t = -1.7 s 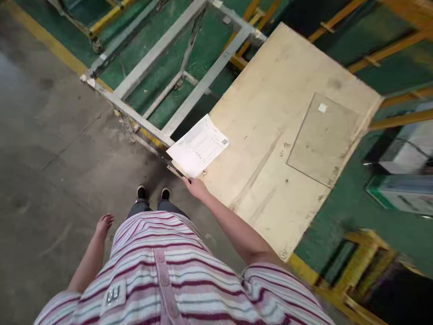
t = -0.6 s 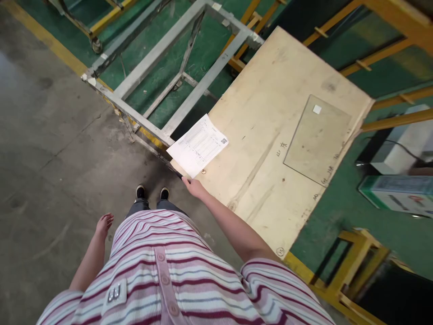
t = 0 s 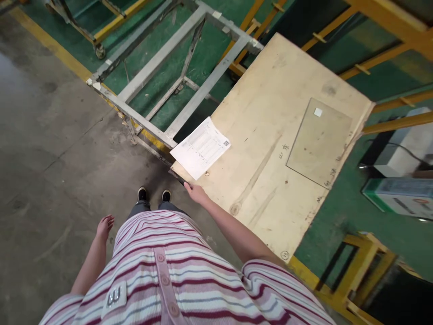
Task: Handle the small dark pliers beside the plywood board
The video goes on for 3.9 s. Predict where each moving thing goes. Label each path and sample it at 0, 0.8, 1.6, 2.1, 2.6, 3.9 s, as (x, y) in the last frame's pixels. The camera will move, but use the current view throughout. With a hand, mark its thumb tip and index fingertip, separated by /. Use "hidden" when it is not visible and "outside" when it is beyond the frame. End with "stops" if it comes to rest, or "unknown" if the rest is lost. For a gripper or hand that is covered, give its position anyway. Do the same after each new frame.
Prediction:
dark metal pliers: (181, 180) (186, 186) (205, 164) (170, 144) (172, 157) (175, 156)
left hand: (111, 219)/(112, 216) (133, 182)/(135, 180) (202, 170)/(201, 167) (168, 150)/(167, 145) (166, 159)/(168, 152) (170, 157)/(169, 155)
right hand: (184, 184)/(189, 194) (187, 194)/(184, 194) (198, 174)/(193, 169) (156, 146)/(160, 144) (156, 150)/(164, 148) (162, 150)/(167, 151)

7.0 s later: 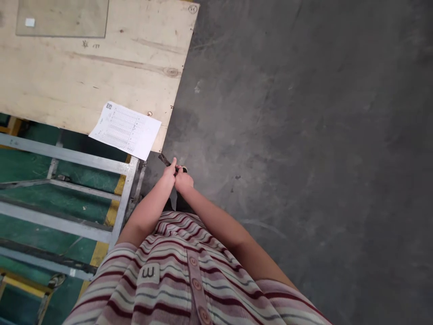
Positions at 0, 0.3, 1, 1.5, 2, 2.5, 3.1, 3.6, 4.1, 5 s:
dark metal pliers: (168, 163) (173, 160) (177, 161) (183, 158) (176, 157) (177, 155) (178, 152) (186, 170) (181, 176) (188, 168)
right hand: (177, 173)/(179, 172) (185, 167)/(186, 165) (182, 175)/(180, 177) (185, 169)/(187, 170) (181, 172)/(184, 171) (185, 164)/(186, 165) (186, 156)/(186, 157) (189, 175)/(190, 179) (181, 187)/(182, 188) (199, 181)/(191, 175)

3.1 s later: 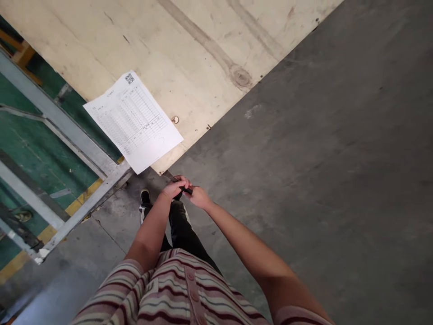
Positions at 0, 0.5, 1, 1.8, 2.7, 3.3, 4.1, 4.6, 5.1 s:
dark metal pliers: (177, 182) (172, 213) (158, 227) (174, 218) (175, 205) (174, 204) (173, 195) (174, 195) (178, 211)
right hand: (184, 193)/(184, 191) (171, 225)/(171, 226) (150, 240)/(151, 241) (176, 245)/(172, 227) (181, 229)/(175, 214) (178, 225)/(174, 215) (178, 211)/(178, 203) (180, 212)/(179, 202) (178, 234)/(177, 228)

